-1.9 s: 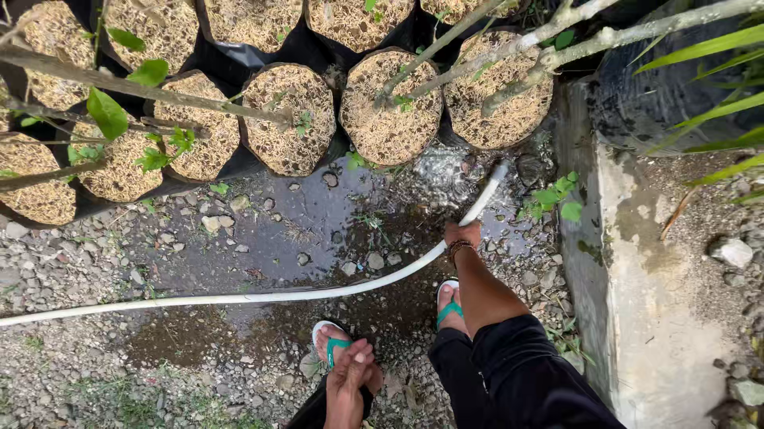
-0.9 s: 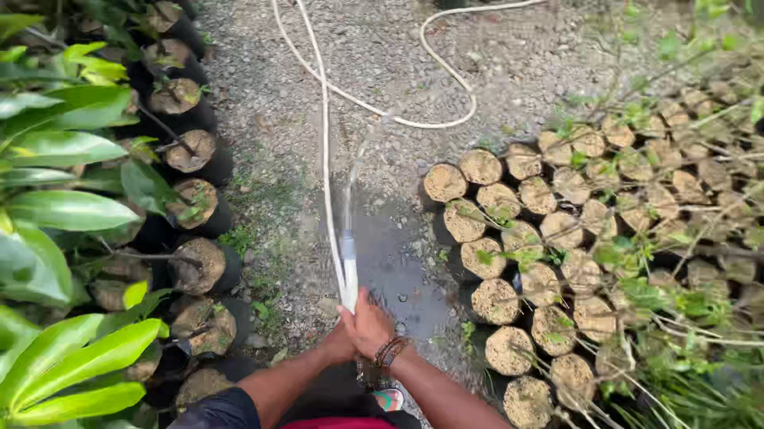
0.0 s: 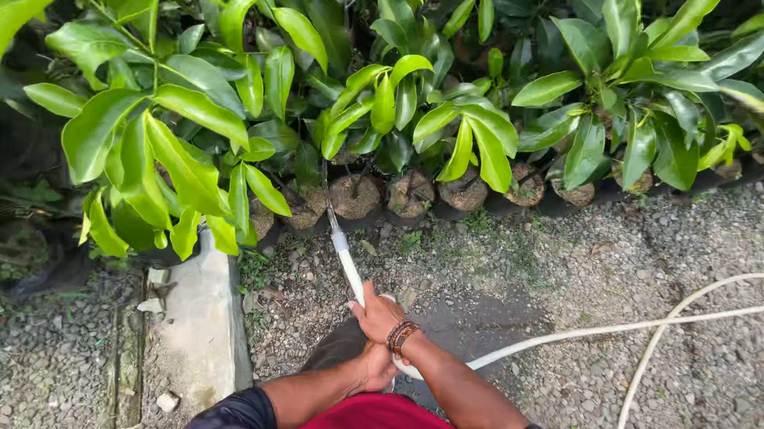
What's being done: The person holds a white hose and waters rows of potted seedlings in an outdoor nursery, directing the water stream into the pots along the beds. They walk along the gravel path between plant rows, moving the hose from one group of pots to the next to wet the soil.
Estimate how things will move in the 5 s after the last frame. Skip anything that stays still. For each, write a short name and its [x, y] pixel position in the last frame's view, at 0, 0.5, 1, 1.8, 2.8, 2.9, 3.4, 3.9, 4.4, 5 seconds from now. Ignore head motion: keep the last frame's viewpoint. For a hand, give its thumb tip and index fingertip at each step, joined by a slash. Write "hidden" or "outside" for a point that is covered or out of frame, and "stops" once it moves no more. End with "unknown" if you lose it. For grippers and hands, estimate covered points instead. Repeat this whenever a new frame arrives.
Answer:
white garden hose: [355, 280] [279, 306] [176, 307] [183, 324] [167, 317] [166, 313] [182, 323] [170, 335] [206, 336] [200, 342]
left hand: [406, 324]/[407, 338] [336, 339]/[337, 366] [246, 344]/[248, 357] [252, 358]/[252, 365] [213, 317]/[206, 333] [209, 313]/[202, 329] [159, 278]/[158, 293] [131, 297]/[138, 303] [163, 290]/[170, 296] [167, 301]/[179, 307]
right hand: [352, 301]/[368, 292] [280, 331]/[296, 318] [165, 335]/[186, 319] [178, 350]/[195, 336] [228, 345]/[233, 344] [251, 356]/[265, 353] [192, 347]/[229, 355] [207, 363]/[239, 368] [223, 362]/[254, 365] [205, 364]/[230, 365]

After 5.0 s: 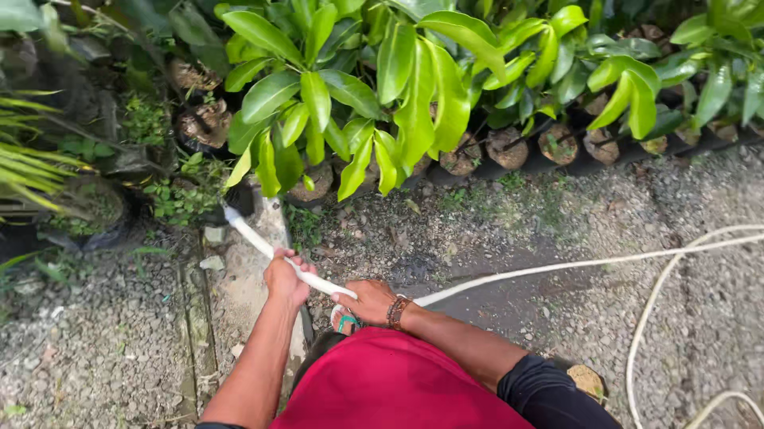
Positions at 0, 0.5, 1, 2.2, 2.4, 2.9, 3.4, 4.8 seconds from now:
white garden hose: [318, 282] [268, 259] [271, 262] [275, 266] [275, 264] [279, 239] [281, 238] [284, 243]
left hand: [277, 246]/[290, 252] [285, 256]/[298, 263] [290, 260]/[303, 265] [297, 266]/[311, 272] [296, 264]/[310, 271] [294, 248]/[313, 250] stops
right hand: [335, 299]/[347, 302] [340, 302]/[354, 307] [321, 295]/[330, 299] [324, 300]/[339, 310] [323, 299]/[336, 308] [323, 283]/[329, 287] [316, 281]/[321, 285] [317, 283]/[329, 297]

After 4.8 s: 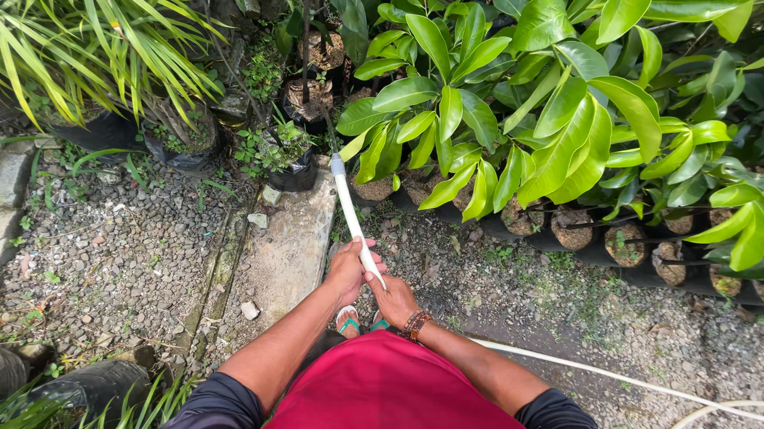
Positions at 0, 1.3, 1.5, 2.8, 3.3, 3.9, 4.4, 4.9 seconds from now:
white garden hose: [355, 226] [349, 197] [338, 193] [347, 191] [344, 191] [336, 189] [350, 163] [354, 169]
left hand: [357, 239]/[373, 244] [349, 211]/[361, 218] [342, 208]/[352, 216] [349, 203]/[359, 211] [347, 206]/[357, 211] [340, 201]/[351, 206] [353, 182]/[363, 182] [359, 189]/[368, 187]
right hand: [370, 275]/[373, 292] [362, 246]/[366, 267] [353, 244]/[359, 265] [361, 238]/[366, 259] [359, 237]/[366, 260] [353, 231]/[357, 252] [356, 201]/[357, 217] [359, 205]/[361, 222]

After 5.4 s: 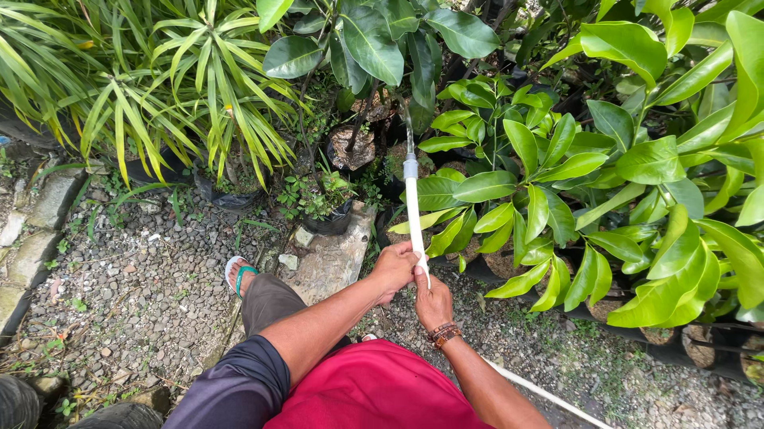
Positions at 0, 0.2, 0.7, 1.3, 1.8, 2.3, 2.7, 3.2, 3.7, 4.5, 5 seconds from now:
right hand: [420, 269]/[415, 283] [419, 268]/[416, 284] [421, 266]/[416, 280] [420, 261]/[416, 272] [423, 260]/[419, 273] [422, 259]/[417, 269] [422, 257]/[417, 267] [422, 259]/[416, 270] [422, 259]/[418, 272] stops

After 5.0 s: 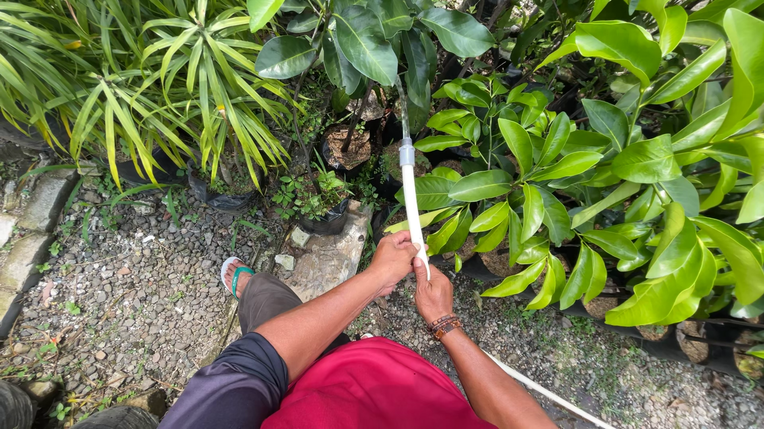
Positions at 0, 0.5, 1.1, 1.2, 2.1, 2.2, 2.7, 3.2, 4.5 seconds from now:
white garden hose: [414, 223] [413, 223] [402, 261] [402, 263] [412, 272] [416, 272] [418, 265] [414, 266] [426, 273]
left hand: [418, 246]/[422, 239] [416, 248]/[421, 241] [409, 285]/[413, 284] [409, 288]/[413, 288] [417, 292]/[420, 292] [422, 292]/[424, 294] [427, 284]/[427, 293] [421, 285]/[418, 295] [398, 395]/[423, 369]
right hand: [418, 260]/[416, 277] [417, 262]/[413, 276] [410, 299]/[412, 323] [410, 302]/[412, 327] [416, 307]/[415, 335] [420, 308]/[417, 336] [425, 308]/[421, 333] [416, 309]/[413, 336] [428, 296]/[423, 322]

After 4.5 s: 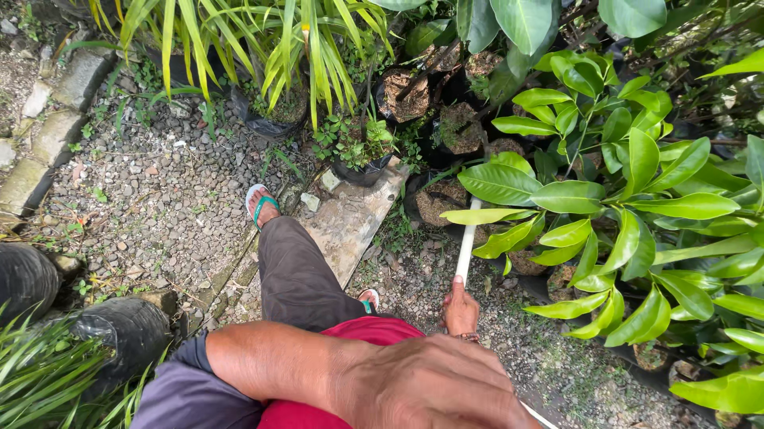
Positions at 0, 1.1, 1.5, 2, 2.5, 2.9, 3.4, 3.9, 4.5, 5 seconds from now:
white garden hose: [464, 255] [460, 260] [457, 266] [459, 266] [455, 259] [454, 258] [454, 256] [457, 251] [482, 224] [482, 224]
left hand: outside/[501, 411] [437, 282]/[437, 278] [437, 284]/[436, 281] [434, 283]/[433, 279] [435, 277]/[435, 274] [435, 277]/[434, 277] [435, 278]/[434, 279] [433, 276]/[432, 276] [423, 268]/[423, 268] [433, 262]/[436, 261]
right hand: [460, 278]/[447, 302] [456, 285]/[444, 311] [454, 291]/[443, 318] [454, 293]/[442, 320] [452, 284]/[441, 311] [450, 283]/[438, 311] [451, 282]/[439, 310] [453, 274]/[441, 300] [474, 245]/[461, 271] [472, 248]/[456, 273]

